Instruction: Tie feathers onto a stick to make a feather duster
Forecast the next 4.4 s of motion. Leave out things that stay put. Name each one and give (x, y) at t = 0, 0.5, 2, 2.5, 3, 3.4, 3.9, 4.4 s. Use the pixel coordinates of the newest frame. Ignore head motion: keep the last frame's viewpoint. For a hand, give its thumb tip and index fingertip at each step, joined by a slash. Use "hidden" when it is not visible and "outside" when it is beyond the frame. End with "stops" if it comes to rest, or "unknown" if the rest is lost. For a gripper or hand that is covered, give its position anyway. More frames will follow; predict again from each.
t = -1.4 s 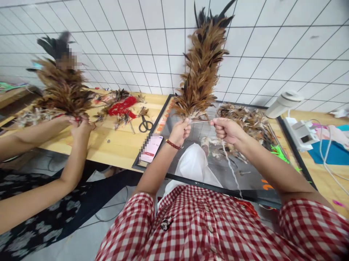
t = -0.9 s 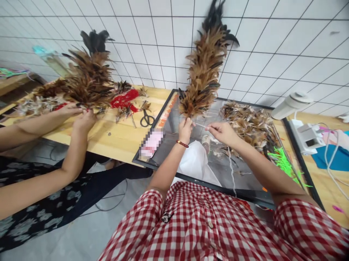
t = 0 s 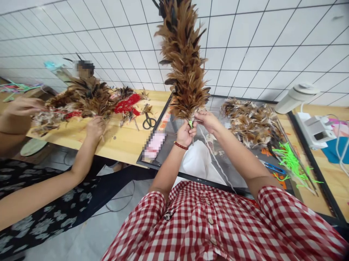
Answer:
brown feather duster: (184, 62) (195, 67) (220, 63) (204, 59) (181, 63) (168, 61) (179, 61) (169, 65)
white string: (207, 144) (207, 144) (214, 154) (218, 157) (217, 159) (202, 133) (219, 136) (200, 143)
left hand: (189, 117)/(191, 122) (191, 115)/(191, 123) (197, 118)/(196, 122) (200, 120)/(199, 117) (199, 118)/(199, 116) (195, 114)/(189, 116) (188, 108)/(183, 110) (201, 105)/(199, 109)
right hand: (191, 114)/(194, 118) (190, 124)/(193, 121) (199, 112)/(202, 107) (193, 110)/(196, 110) (189, 110)/(191, 110) (198, 127)/(201, 123) (211, 130)/(213, 134) (204, 152)/(201, 153)

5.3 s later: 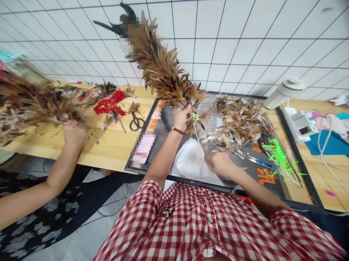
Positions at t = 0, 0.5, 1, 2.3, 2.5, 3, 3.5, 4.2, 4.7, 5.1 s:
brown feather duster: (155, 64) (161, 56) (166, 50) (170, 54) (177, 55) (199, 54) (224, 52) (201, 49) (188, 47) (192, 43)
white string: (201, 146) (216, 148) (226, 152) (228, 129) (207, 150) (229, 145) (224, 145) (209, 150) (232, 128) (219, 144)
left hand: (194, 103)/(189, 108) (195, 100)/(191, 105) (194, 101)/(190, 102) (206, 105)/(200, 108) (209, 108)/(203, 111) (218, 115)/(208, 119) (209, 111)/(207, 111) (201, 103)/(200, 107) (199, 100)/(196, 105) (202, 101)/(203, 106)
right hand: (211, 160)/(211, 165) (226, 160)/(228, 165) unknown

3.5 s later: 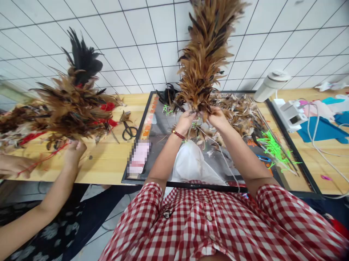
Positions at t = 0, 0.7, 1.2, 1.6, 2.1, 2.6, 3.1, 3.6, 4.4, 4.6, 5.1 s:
brown feather duster: (205, 54) (183, 53) (169, 53) (172, 49) (174, 51) (186, 48) (195, 51) (197, 52) (195, 53) (199, 52) (210, 53)
white string: (218, 145) (204, 152) (224, 127) (213, 144) (210, 133) (230, 120) (210, 135) (206, 139) (215, 137) (209, 140) (212, 139)
left hand: (199, 113)/(197, 113) (191, 106)/(190, 110) (188, 103)/(186, 108) (191, 104)/(193, 108) (191, 106)/(194, 108) (192, 106)/(190, 110) (189, 104)/(195, 109) (194, 103)/(192, 110) (198, 105)/(195, 114) (203, 109)/(197, 118) (199, 107)/(196, 116)
right hand: (196, 112)/(198, 113) (186, 138)/(187, 131) (222, 128)/(220, 131) (192, 122)/(192, 113) (202, 116)/(205, 119) (229, 89)/(230, 102) (206, 114)/(205, 110) (196, 106)/(203, 109) (204, 119)/(208, 115) (200, 113)/(202, 112) (217, 97)/(223, 109)

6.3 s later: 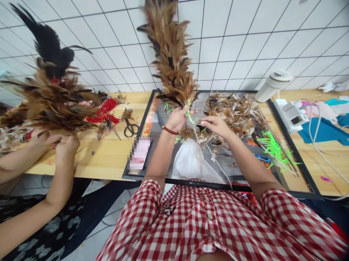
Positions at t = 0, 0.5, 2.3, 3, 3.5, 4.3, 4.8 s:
brown feather duster: (172, 58) (169, 55) (170, 59) (158, 59) (160, 59) (223, 52) (216, 57)
white string: (208, 144) (206, 146) (225, 148) (215, 138) (193, 142) (219, 153) (214, 152)
left hand: (192, 101)/(190, 108) (192, 102)/(191, 106) (193, 98)/(194, 107) (187, 97)/(189, 104) (188, 99)/(190, 105) (212, 114)/(204, 116) (196, 117)/(197, 121)
right hand: (200, 122)/(198, 122) (199, 138)/(198, 141) unknown

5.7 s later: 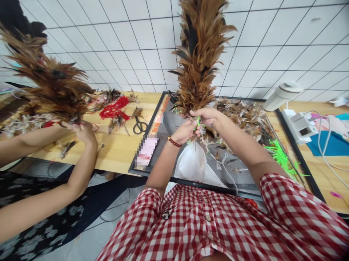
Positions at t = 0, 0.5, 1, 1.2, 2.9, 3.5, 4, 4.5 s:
brown feather duster: (200, 57) (188, 57) (189, 56) (187, 57) (193, 68) (162, 58) (167, 63) (186, 60)
white string: (214, 156) (209, 150) (221, 131) (224, 131) (246, 112) (245, 150) (203, 153) (205, 149)
left hand: (199, 119)/(198, 124) (193, 111)/(192, 119) (189, 111)/(187, 118) (189, 113)/(186, 121) (141, 117)/(134, 121) (159, 106)/(156, 113) (176, 99)/(174, 110) (193, 102)/(189, 112)
right hand: (186, 115)/(183, 118) (187, 119)/(189, 118) (201, 105)/(206, 109) (207, 101)/(211, 105) (259, 111)/(268, 109) unknown

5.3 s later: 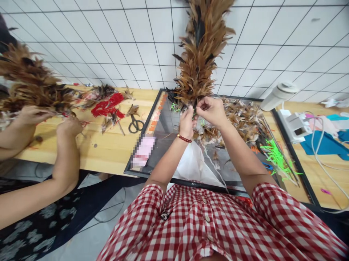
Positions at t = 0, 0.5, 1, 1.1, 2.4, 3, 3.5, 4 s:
brown feather duster: (201, 52) (188, 52) (202, 54) (206, 54) (132, 46) (178, 55) (199, 58) (194, 63)
white string: (206, 151) (203, 147) (218, 140) (216, 139) (250, 125) (204, 147) (204, 148) (219, 139)
left hand: (193, 102)/(195, 113) (189, 104)/(186, 116) (187, 111)/(187, 116) (187, 114)/(188, 115) (138, 105)/(131, 115) (182, 101)/(178, 112) (192, 108)/(188, 115) (186, 114)/(191, 114)
right hand: (198, 109)/(198, 110) (190, 120)/(193, 117) (194, 117)/(193, 119) (191, 114)/(191, 116) (262, 131)/(266, 133) (210, 130)/(212, 131) (210, 130)/(209, 123) (208, 115)/(210, 120)

